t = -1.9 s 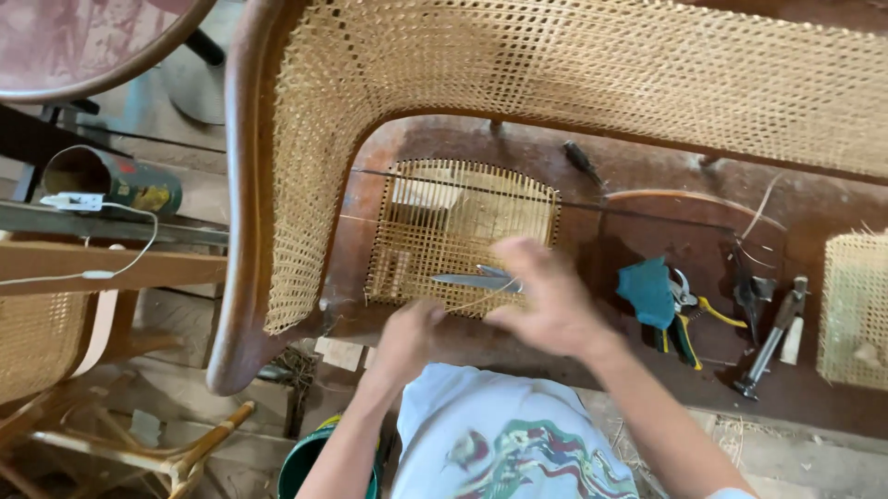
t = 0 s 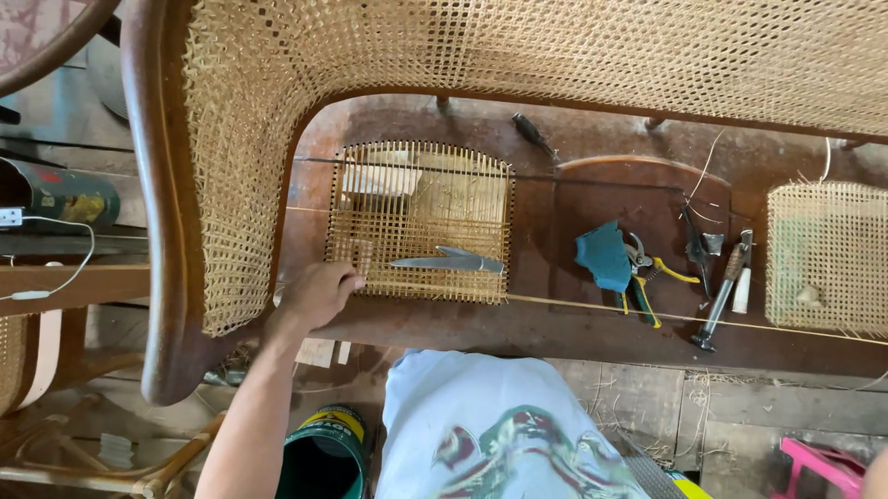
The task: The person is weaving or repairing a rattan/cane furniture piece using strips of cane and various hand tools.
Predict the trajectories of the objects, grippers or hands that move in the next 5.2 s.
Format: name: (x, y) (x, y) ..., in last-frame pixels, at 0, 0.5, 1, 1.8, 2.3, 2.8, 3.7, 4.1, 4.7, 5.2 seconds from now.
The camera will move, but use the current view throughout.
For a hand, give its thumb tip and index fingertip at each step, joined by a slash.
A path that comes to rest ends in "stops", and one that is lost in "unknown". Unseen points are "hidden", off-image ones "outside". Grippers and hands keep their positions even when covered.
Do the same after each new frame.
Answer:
long thin cane strip: (624, 310) (627, 324) (616, 283) (545, 281) (625, 278) (611, 277) (525, 311) (522, 327) (533, 312) (498, 295)
left hand: (360, 280)/(351, 285) (380, 259)/(371, 255) (532, 267)/(530, 222) (405, 191)/(412, 192) (336, 176)/(338, 181) (414, 181)/(425, 184) (478, 277)/(479, 276) (453, 273)/(453, 276) (489, 281)/(488, 284) (484, 270)/(488, 274)

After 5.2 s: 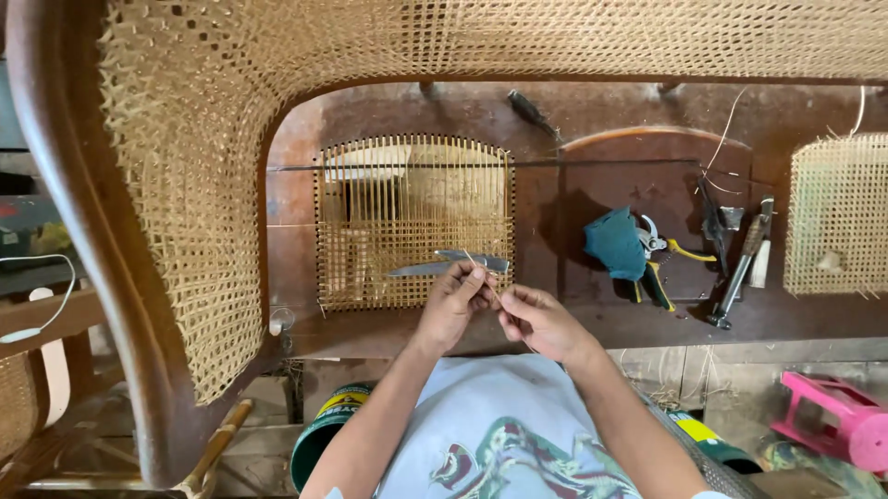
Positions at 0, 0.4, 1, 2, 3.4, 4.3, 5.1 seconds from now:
long thin cane strip: (497, 295) (494, 282) (576, 294) (527, 237) (539, 262) (539, 247) (523, 256)
left hand: (479, 271)/(484, 273) (468, 256)/(474, 258) (406, 231)/(415, 237) (350, 156)/(347, 161) (484, 205)/(495, 202) (511, 229)/(514, 221) (505, 229)/(508, 224)

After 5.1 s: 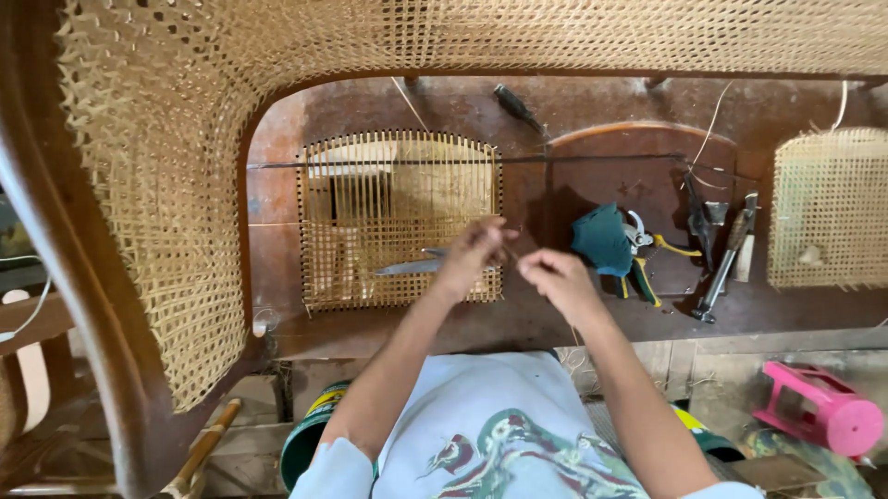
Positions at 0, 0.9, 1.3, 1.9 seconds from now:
long thin cane strip: (516, 256) (576, 258) (607, 270) (544, 236)
left hand: (499, 230)/(502, 224) (565, 301)/(567, 296) (583, 288)/(590, 269) (511, 236)/(509, 239)
right hand: (527, 270)/(524, 269) (650, 268)/(648, 267) (646, 268)/(635, 262) (573, 216)/(582, 167)

